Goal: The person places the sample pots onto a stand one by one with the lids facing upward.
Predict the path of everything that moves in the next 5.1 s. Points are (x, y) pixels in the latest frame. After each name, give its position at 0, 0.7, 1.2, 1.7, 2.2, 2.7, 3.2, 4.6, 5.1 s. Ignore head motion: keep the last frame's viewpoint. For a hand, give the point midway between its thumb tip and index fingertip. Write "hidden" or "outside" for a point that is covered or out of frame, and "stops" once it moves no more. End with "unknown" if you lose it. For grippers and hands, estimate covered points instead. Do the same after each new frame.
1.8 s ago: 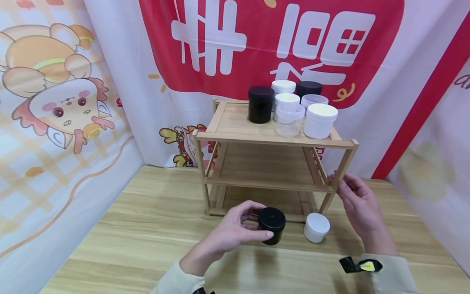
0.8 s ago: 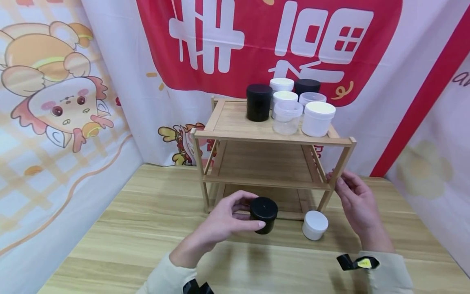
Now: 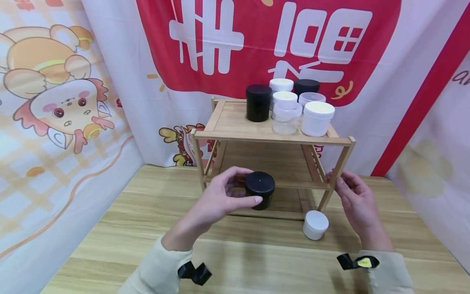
black sample pot: (260, 190) (254, 165) (254, 152) (254, 137) (248, 123) (248, 122) (249, 120) (261, 118) (261, 118)
left hand: (253, 185) (248, 159) (248, 145) (248, 131) (242, 116) (243, 114) (244, 112) (254, 111) (254, 112)

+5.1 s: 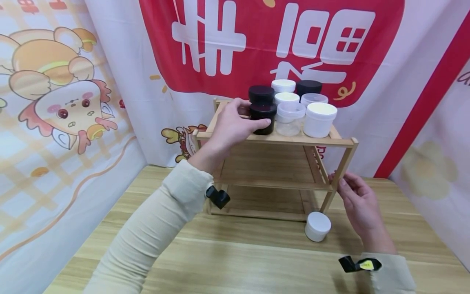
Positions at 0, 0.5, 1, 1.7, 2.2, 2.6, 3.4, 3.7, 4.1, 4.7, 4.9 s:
left hand: (256, 113) (256, 113) (255, 113) (255, 136) (262, 162) (259, 181) (259, 205) (260, 207) (265, 210) (276, 218) (280, 220)

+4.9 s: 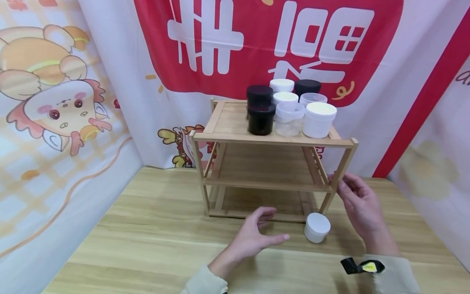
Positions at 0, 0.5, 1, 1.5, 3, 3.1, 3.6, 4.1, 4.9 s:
left hand: (279, 222) (286, 228) (292, 231) (295, 232) (306, 238) (308, 239) (311, 233) (315, 230) (311, 231)

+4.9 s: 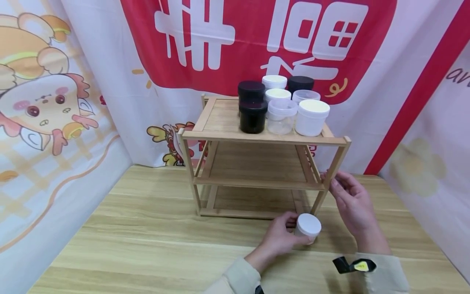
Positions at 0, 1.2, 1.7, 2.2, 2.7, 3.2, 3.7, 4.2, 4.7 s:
white sample pot: (308, 229) (273, 230) (259, 225) (236, 220) (220, 211) (216, 209) (212, 175) (211, 141) (215, 115)
left hand: (303, 230) (268, 228) (255, 222) (230, 218) (215, 208) (212, 207) (207, 173) (206, 138) (211, 110)

